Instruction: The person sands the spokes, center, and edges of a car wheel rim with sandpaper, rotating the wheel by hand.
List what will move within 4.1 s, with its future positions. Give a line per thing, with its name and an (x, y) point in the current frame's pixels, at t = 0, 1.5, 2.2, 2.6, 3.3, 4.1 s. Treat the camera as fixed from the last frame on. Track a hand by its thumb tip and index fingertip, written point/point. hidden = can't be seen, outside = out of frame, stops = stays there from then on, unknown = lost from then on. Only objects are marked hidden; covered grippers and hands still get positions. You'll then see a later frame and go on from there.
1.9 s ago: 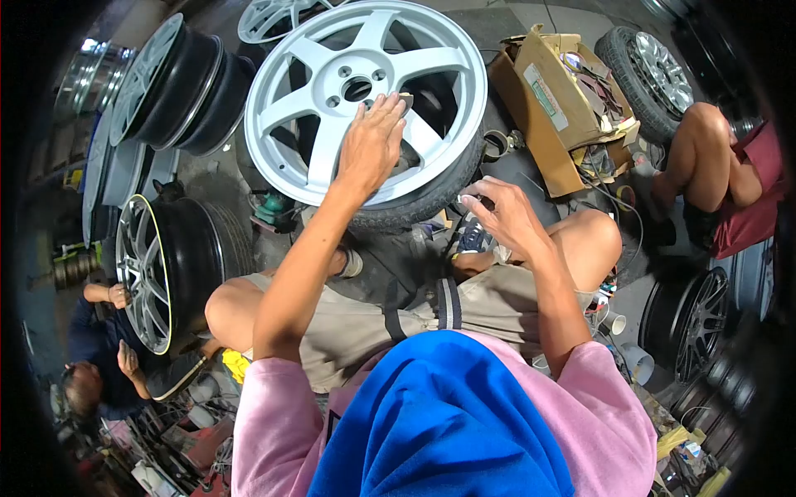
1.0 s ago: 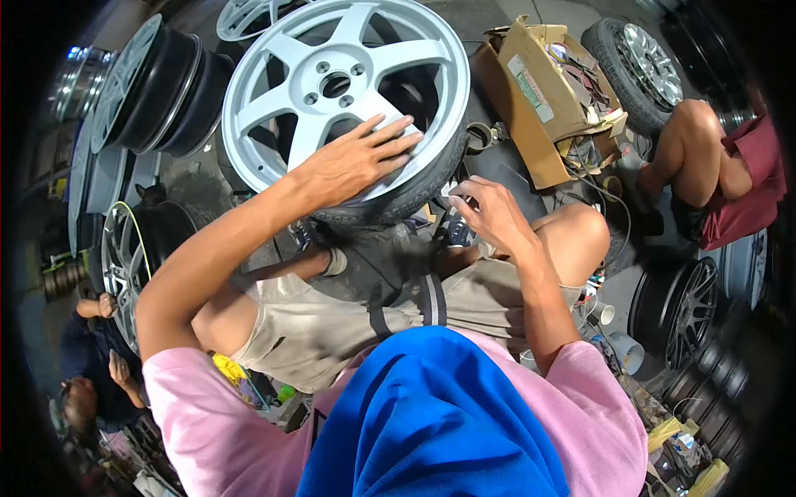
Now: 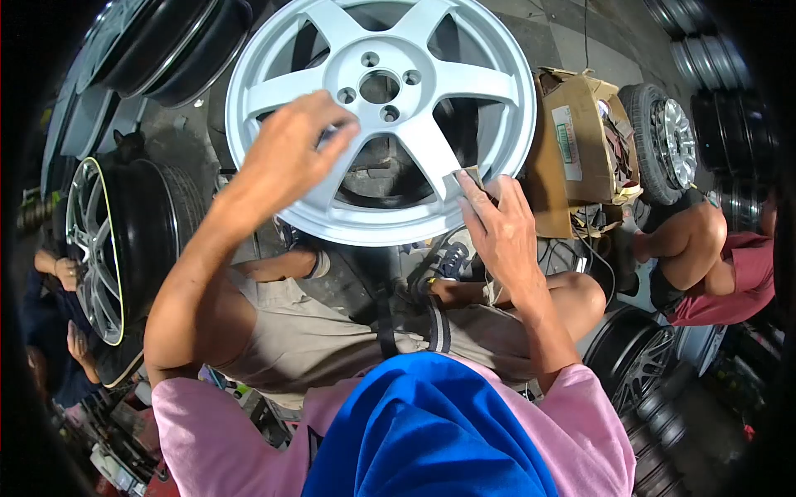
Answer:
white six-spoke wheel rim: (379, 102) (375, 103) (361, 110) (364, 111) (362, 109) (371, 100)
small folded piece of sandpaper: (465, 180) (407, 121) (494, 193) (339, 215) (349, 127) (307, 177)
left hand: (352, 134)/(350, 120) (323, 74)/(296, 74) (432, 210)/(441, 161) (298, 96)/(295, 81) (211, 110)/(210, 112) (233, 113)/(221, 98)
right hand: (468, 207)/(465, 175) (408, 153)/(401, 128) (502, 212)/(480, 183) (353, 228)/(347, 218) (351, 144)/(332, 126) (337, 198)/(310, 184)

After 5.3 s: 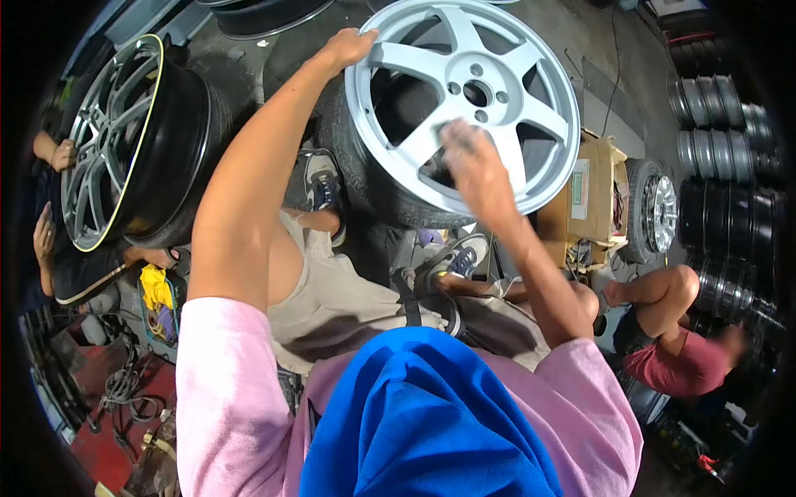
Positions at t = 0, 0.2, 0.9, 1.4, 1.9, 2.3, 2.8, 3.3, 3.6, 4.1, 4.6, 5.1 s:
small folded piece of sandpaper: (446, 132) (448, 93) (371, 57) (447, 5) (446, 14) (523, 49) (519, 53) (471, 53) (507, 127) (461, 103) (451, 52) (439, 55)
left hand: (375, 29)/(361, 35) (375, 19)/(361, 36) (347, 9)/(362, 28) (400, 20)/(369, 19) (395, 17)/(371, 18) (397, 15)/(376, 18) (401, 15)/(378, 19) (397, 19)/(367, 18) (395, 20)/(367, 20) (394, 19)/(368, 19) (396, 17)/(368, 20) (396, 17)/(374, 24)
right hand: (454, 155)/(446, 132) (453, 120)/(444, 101) (383, 77)/(377, 70) (453, 13)/(454, 8) (448, 26)/(441, 15) (520, 62)/(516, 51) (520, 61)/(516, 56) (471, 70)/(464, 54) (505, 146)/(503, 127) (464, 122)/(466, 104) (440, 69)/(442, 56) (433, 74)/(437, 58)

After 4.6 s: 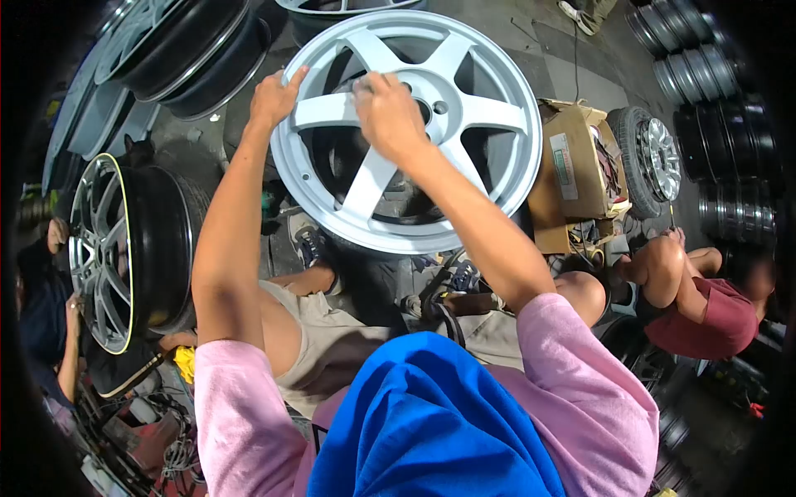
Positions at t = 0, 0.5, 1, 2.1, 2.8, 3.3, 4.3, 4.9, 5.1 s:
small folded piece of sandpaper: (362, 88) (350, 97) (295, 117) (474, 116) (524, 119) (520, 122) (411, 82) (413, 114) (421, 112)
left hand: (307, 67)/(287, 76) (306, 66)/(294, 78) (293, 56)/(288, 75) (309, 70)/(290, 83) (307, 68)/(292, 78) (309, 70)/(286, 77) (309, 68)/(295, 75) (310, 74)/(292, 60) (340, 103)/(310, 81)
right hand: (357, 111)/(356, 95) (351, 120)/(350, 101) (297, 148)/(288, 135) (474, 132)/(471, 120) (518, 122)/(523, 110) (522, 133)/(521, 120) (410, 98)/(400, 83) (433, 120)/(429, 114) (418, 127)/(429, 116)

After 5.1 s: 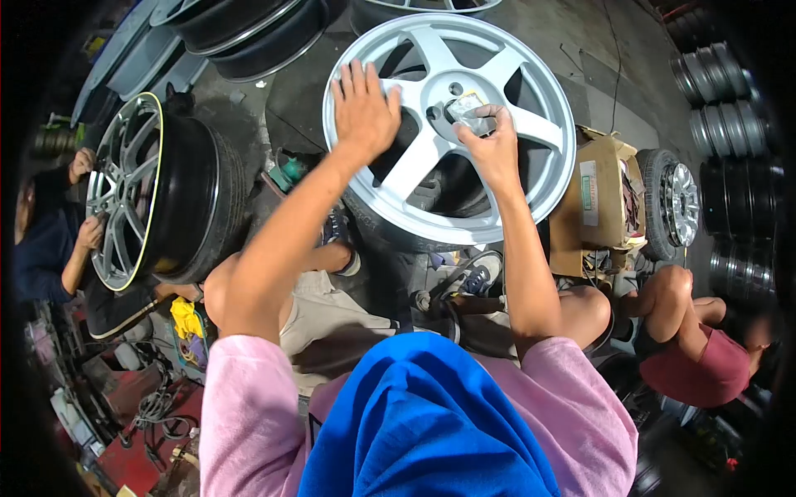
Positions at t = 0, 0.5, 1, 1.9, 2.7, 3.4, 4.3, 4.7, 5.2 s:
small folded piece of sandpaper: (469, 112) (458, 113) (412, 76) (423, 82) (420, 101) (535, 144) (529, 181) (557, 130) (533, 190)
left hand: (395, 89)/(370, 63) (394, 121)/(377, 85) (376, 134)/(366, 90) (372, 132)/(361, 95) (380, 118)/(365, 83) (410, 120)/(386, 81) (408, 130)/(363, 90) (431, 163)/(390, 140) (426, 162)/(412, 153)
right hand: (464, 125)/(476, 117) (447, 113)/(451, 106) (409, 95)/(400, 79) (418, 101)/(408, 83) (414, 117)/(407, 99) (530, 144)/(528, 145) (533, 169)/(531, 171) (561, 121)/(566, 122) (539, 177)/(539, 173)

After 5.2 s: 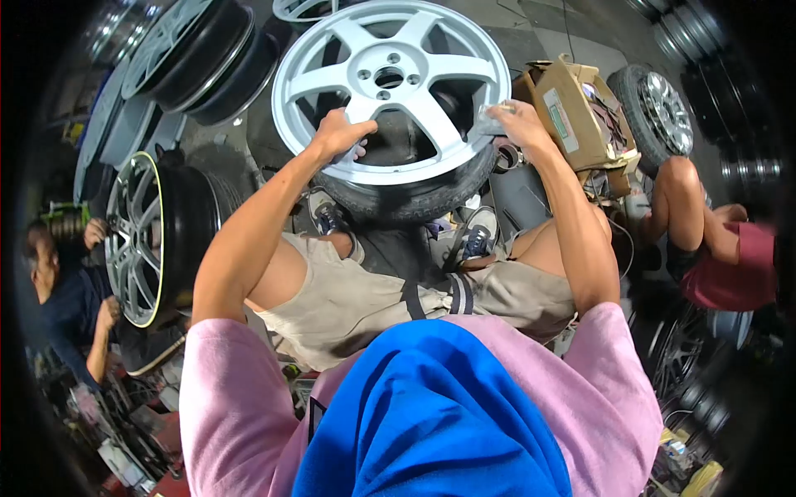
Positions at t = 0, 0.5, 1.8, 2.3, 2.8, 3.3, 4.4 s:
small folded piece of sandpaper: (486, 124) (491, 106) (366, 166) (376, 158) (342, 175) (336, 171) (335, 149)
left hand: (375, 130)/(365, 128) (382, 131)/(355, 124) (280, 137)/(278, 131) (281, 134)/(279, 132) (268, 139)/(265, 137) stops
right hand: (484, 109)/(489, 109) (493, 113)/(486, 103) (372, 166)/(361, 163) (377, 161)/(371, 158) (355, 183)/(338, 178) (348, 175)/(335, 169) (360, 154)/(334, 148)

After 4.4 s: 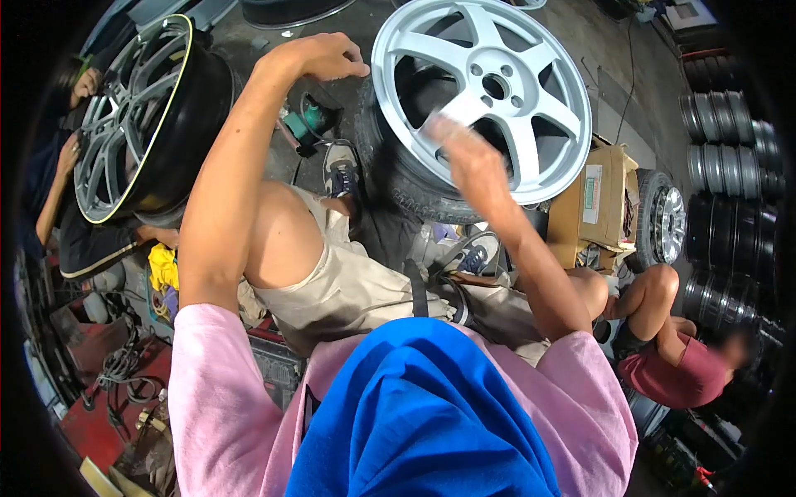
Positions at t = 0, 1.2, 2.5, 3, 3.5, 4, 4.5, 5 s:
small folded piece of sandpaper: (434, 127) (506, 125) (529, 117) (480, 93) (465, 53) (526, 78) (528, 51) (487, 41)
left hand: (364, 71)/(356, 67) (406, 67)/(399, 50) (431, 68)/(426, 36) (435, 86)/(410, 38) (426, 89)/(407, 39) (469, 124)/(462, 80) (436, 81)/(418, 37) (438, 76)/(424, 30)
right hand: (455, 147)/(434, 126) (518, 148)/(509, 127) (535, 134)/(528, 115) (488, 114)/(475, 95) (465, 76)/(452, 56) (536, 100)/(522, 79) (536, 62)/(522, 46) (500, 60)/(486, 41)

